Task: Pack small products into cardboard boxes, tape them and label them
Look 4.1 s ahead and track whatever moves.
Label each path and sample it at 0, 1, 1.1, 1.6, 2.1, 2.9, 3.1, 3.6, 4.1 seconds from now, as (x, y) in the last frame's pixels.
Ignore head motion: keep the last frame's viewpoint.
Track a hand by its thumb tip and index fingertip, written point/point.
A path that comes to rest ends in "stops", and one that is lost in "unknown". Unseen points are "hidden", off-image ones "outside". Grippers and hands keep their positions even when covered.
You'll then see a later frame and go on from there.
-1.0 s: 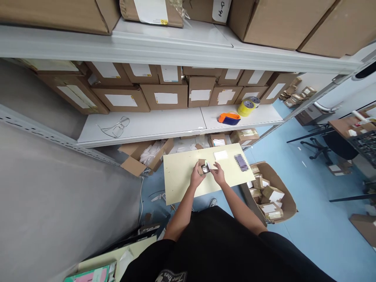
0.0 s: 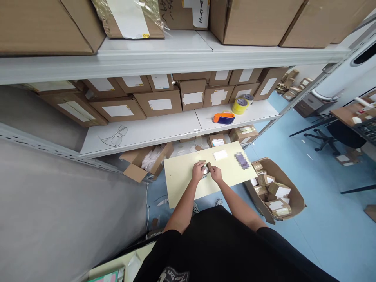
small green product box: (205, 170) (204, 172) (204, 171) (202, 170) (196, 170) (170, 167) (169, 167) (172, 168) (172, 168)
left hand: (204, 168)/(207, 165) (205, 168)/(206, 167) (204, 166)/(206, 163) (202, 168)/(200, 164) (194, 168)/(192, 165) (166, 165)/(162, 163) (165, 163)/(159, 160) (210, 147)/(206, 142) (212, 156)/(207, 149)
right hand: (210, 167)/(210, 172) (209, 166)/(209, 172) (210, 166)/(209, 172) (205, 170)/(204, 169) (196, 169)/(197, 170) (175, 168)/(178, 161) (185, 164)/(186, 158) (225, 144)/(223, 138) (226, 122)/(223, 116)

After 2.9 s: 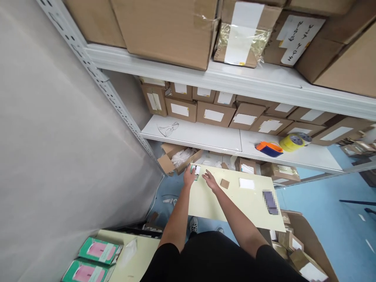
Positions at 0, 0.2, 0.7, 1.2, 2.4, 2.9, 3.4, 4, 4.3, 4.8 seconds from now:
orange and blue tape dispenser: (269, 149) (269, 149) (269, 149) (267, 147) hidden (251, 204) (257, 206) stops
left hand: (194, 169)/(191, 164) (195, 166)/(191, 162) (246, 171)/(242, 164) (246, 182)/(242, 172) (245, 191)/(241, 183) (248, 191)/(244, 184) (229, 213)/(222, 203) outside outside unknown
right hand: (201, 175)/(205, 169) (212, 176)/(214, 170) (263, 175)/(262, 168) (270, 153)/(269, 146) unknown

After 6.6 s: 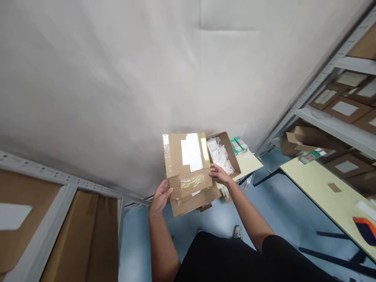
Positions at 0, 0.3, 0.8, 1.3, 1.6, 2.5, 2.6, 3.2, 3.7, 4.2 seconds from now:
brown cardboard shipping box with white label: (188, 164) (232, 152) (313, 169) (341, 173) (346, 169) (329, 178) (329, 177) (335, 171) (347, 183) (345, 182)
left hand: (173, 187)/(172, 179) (217, 170)/(213, 158) (290, 170)/(288, 162) (311, 166)/(315, 161) (318, 160)/(321, 156) (324, 167)/(324, 165) (326, 167)/(325, 164) (345, 173)/(342, 167) unknown
right hand: (210, 175)/(209, 167) (255, 169)/(254, 162) (343, 195)/(341, 189) (364, 197)/(368, 196) (360, 189)/(365, 190) (337, 193)/(337, 192) (337, 192)/(339, 190) (339, 185)/(347, 179) (359, 200)/(357, 196) (365, 200)/(365, 196)

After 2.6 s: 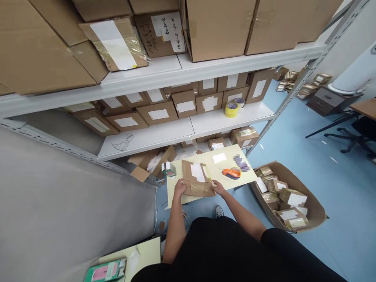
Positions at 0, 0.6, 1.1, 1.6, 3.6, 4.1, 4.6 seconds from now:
brown cardboard shipping box with white label: (197, 178) (194, 174) (205, 170) (204, 171) (202, 174) (203, 174) (205, 174)
left hand: (188, 185)/(185, 178) (197, 176)/(192, 171) unknown
right hand: (211, 189)/(210, 181) (206, 190)/(202, 177) (219, 180)/(216, 176) (219, 178)/(216, 171) (213, 175)/(212, 170) (212, 174)/(215, 165) (212, 174)/(215, 167)

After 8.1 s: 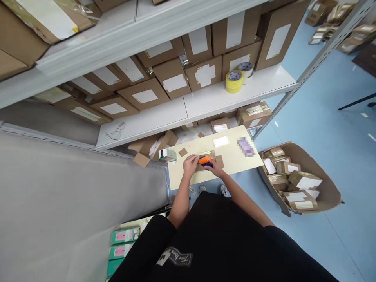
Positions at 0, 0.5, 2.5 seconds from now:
left hand: (198, 157)/(200, 156) (189, 158)/(191, 158) (190, 161)/(192, 162)
right hand: (204, 166)/(206, 160) (203, 162)/(205, 161) (206, 161)/(215, 159)

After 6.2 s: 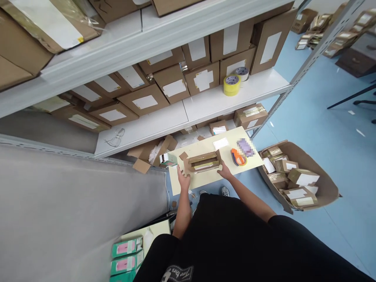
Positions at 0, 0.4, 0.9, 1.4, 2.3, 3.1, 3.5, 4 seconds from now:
brown cardboard shipping box with white label: (203, 163) (203, 163) (205, 162) (206, 166) (188, 201) outside outside outside
left hand: (190, 172)/(178, 164) (195, 167)/(196, 171) (200, 175)/(199, 172) (200, 177)/(200, 175) (197, 217)/(194, 215) outside outside outside
right hand: (219, 170)/(218, 158) (214, 160)/(212, 160) (212, 162)/(208, 153) (209, 157)/(209, 156) (190, 190)/(185, 189) outside outside outside

